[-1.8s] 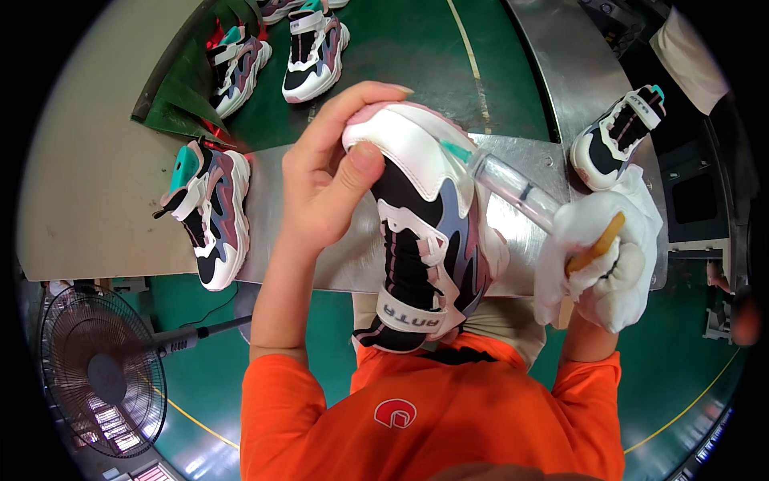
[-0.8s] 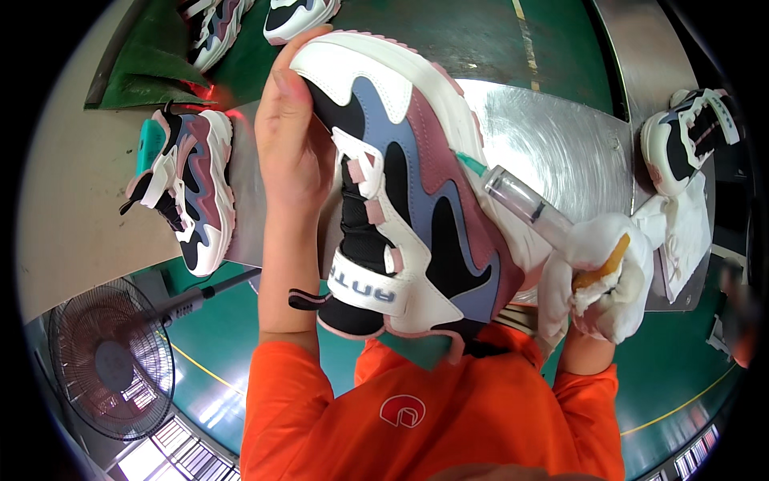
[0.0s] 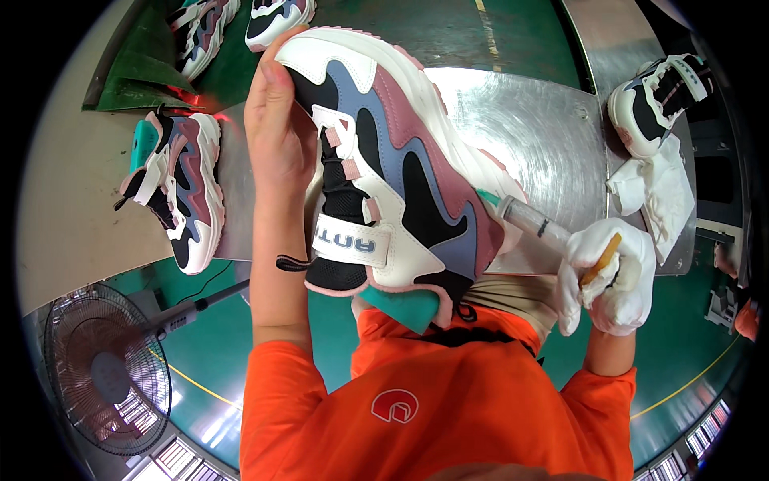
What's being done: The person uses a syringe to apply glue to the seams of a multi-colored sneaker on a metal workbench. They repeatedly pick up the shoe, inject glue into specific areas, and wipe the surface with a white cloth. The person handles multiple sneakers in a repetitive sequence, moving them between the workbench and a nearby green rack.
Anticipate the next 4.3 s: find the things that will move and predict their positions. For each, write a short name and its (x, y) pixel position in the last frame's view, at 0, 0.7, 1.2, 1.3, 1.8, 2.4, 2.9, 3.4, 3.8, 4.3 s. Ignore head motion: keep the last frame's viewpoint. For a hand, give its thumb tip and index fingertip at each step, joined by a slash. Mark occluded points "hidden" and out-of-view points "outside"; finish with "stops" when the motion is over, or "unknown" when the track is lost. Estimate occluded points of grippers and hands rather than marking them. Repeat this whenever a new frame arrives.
multi-colored sneaker: (390, 180) (383, 180) (367, 180) (366, 178) (357, 169) (357, 204) (364, 205) (378, 217) (389, 214) (436, 215)
glue syringe with green tip: (535, 224) (554, 229) (550, 224) (549, 221) (543, 217) (531, 215) (527, 217) (532, 222) (535, 232) (534, 244)
left hand: (271, 64)/(307, 33) (281, 77)/(298, 56) (297, 91)/(276, 57) (301, 98)/(274, 61) (285, 148)/(278, 122) (281, 250)/(295, 243) (294, 267)/(305, 249) (329, 302)/(342, 285) (334, 303)/(336, 287) (331, 324)/(323, 283)
right hand: (591, 311)/(574, 246) (596, 305)/(584, 250) (578, 295)/(574, 251) (574, 290)/(571, 250) (563, 300)/(567, 242) (534, 318)/(552, 246) (539, 303)/(544, 250) (544, 302)/(542, 245) (526, 314)/(530, 258) (520, 325)/(525, 271)

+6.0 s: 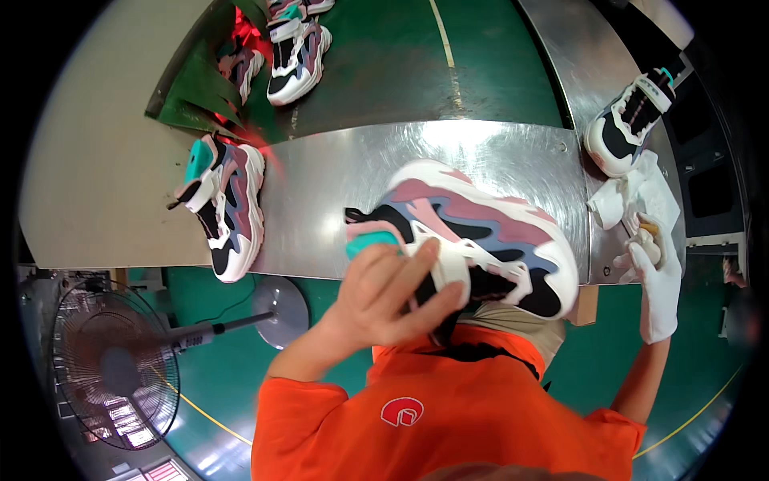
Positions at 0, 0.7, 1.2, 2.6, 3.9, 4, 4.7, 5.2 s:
multi-colored sneaker: (463, 247) (450, 222) (444, 221) (449, 225) (452, 230) (452, 231) (462, 230) (472, 235)
glue syringe with green tip: (643, 228) (512, 191) (498, 189) (514, 86) (511, 197) (516, 199) (559, 223) (588, 240)
left hand: (429, 286)/(454, 284) (464, 281)/(477, 273) (470, 292)/(478, 272) (469, 299)/(477, 272) (467, 288)/(469, 286) (468, 288)/(468, 286) (455, 288)/(466, 282) (448, 281)/(464, 275)
right hand: (632, 244)/(636, 224) (607, 203)/(543, 194) (582, 200)/(531, 196) (515, 170)/(518, 104) (580, 228)/(538, 207) (585, 231)/(541, 208) (624, 260)/(587, 227) (650, 270)/(615, 247)

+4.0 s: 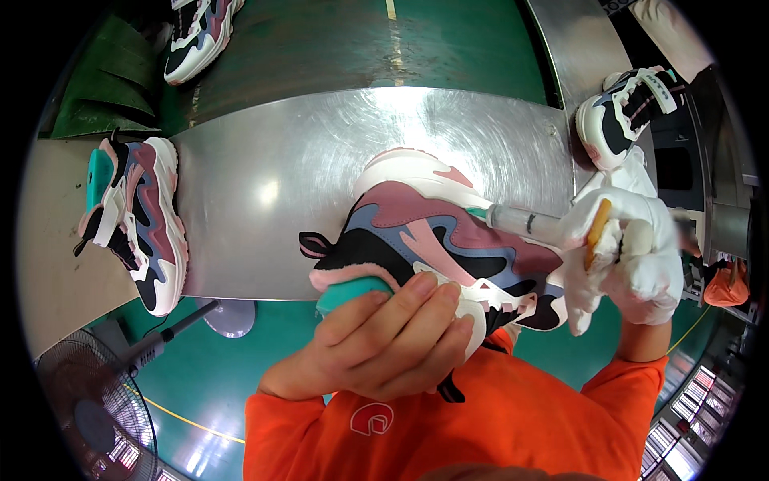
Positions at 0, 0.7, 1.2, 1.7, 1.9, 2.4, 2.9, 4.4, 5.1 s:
multi-colored sneaker: (430, 247) (445, 248) (458, 254) (472, 260) (483, 261) (489, 259) (501, 257) (526, 209) (531, 208)
glue syringe with green tip: (529, 224) (567, 246) (592, 262) (606, 273) (608, 276) (614, 280) (614, 296) (539, 274) (541, 274)
left hand: (452, 315)/(459, 324) (439, 322)/(455, 318) (429, 312)/(453, 310) (421, 307)/(447, 301) (430, 308)/(456, 300) (459, 322)/(470, 312) (467, 316)/(479, 311) (488, 235)/(512, 155) (488, 239)/(516, 163)
right hand: (616, 288)/(558, 236) (637, 304)/(597, 253) (655, 309)/(617, 269) (665, 314)/(626, 285) (659, 317)/(626, 287) (648, 325)/(624, 292) (637, 340)/(618, 335) (507, 344)/(525, 327) (505, 343)/(530, 311)

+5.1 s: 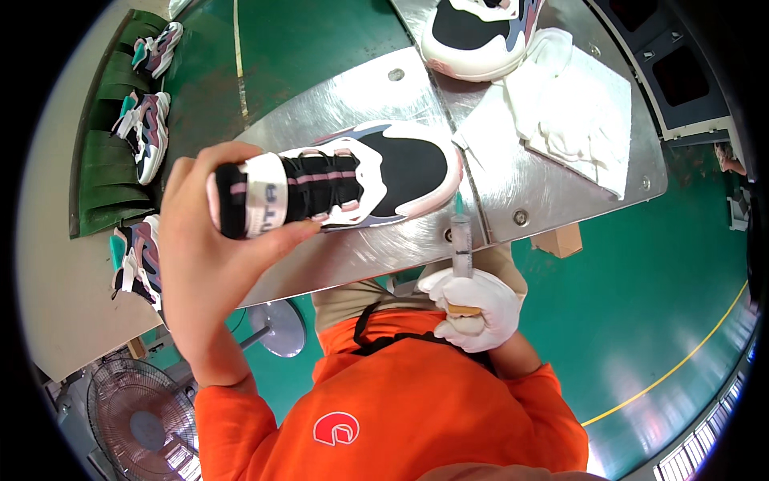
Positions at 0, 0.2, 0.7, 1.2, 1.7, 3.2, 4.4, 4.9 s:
multi-colored sneaker: (336, 180) (350, 199) (308, 252) (205, 106) (213, 86) (207, 192) (344, 220) (340, 222)
glue syringe with green tip: (461, 244) (552, 231) (570, 101) (585, 130) (587, 149) (600, 160) (433, 223) (432, 227)
left hand: (291, 230)/(255, 161) (305, 270)/(259, 206) (295, 310)/(255, 296) (190, 140)/(162, 135) (209, 61)/(191, 71) (164, 186)/(151, 129) (334, 204)/(313, 147) (331, 205)/(316, 140)
right hand: (431, 333)/(442, 294) (492, 316)/(512, 284) (516, 161)/(553, 118) (551, 156)/(576, 134) (544, 163)/(574, 143) (543, 204)/(578, 174) (446, 325)/(442, 277) (432, 328)/(436, 267)

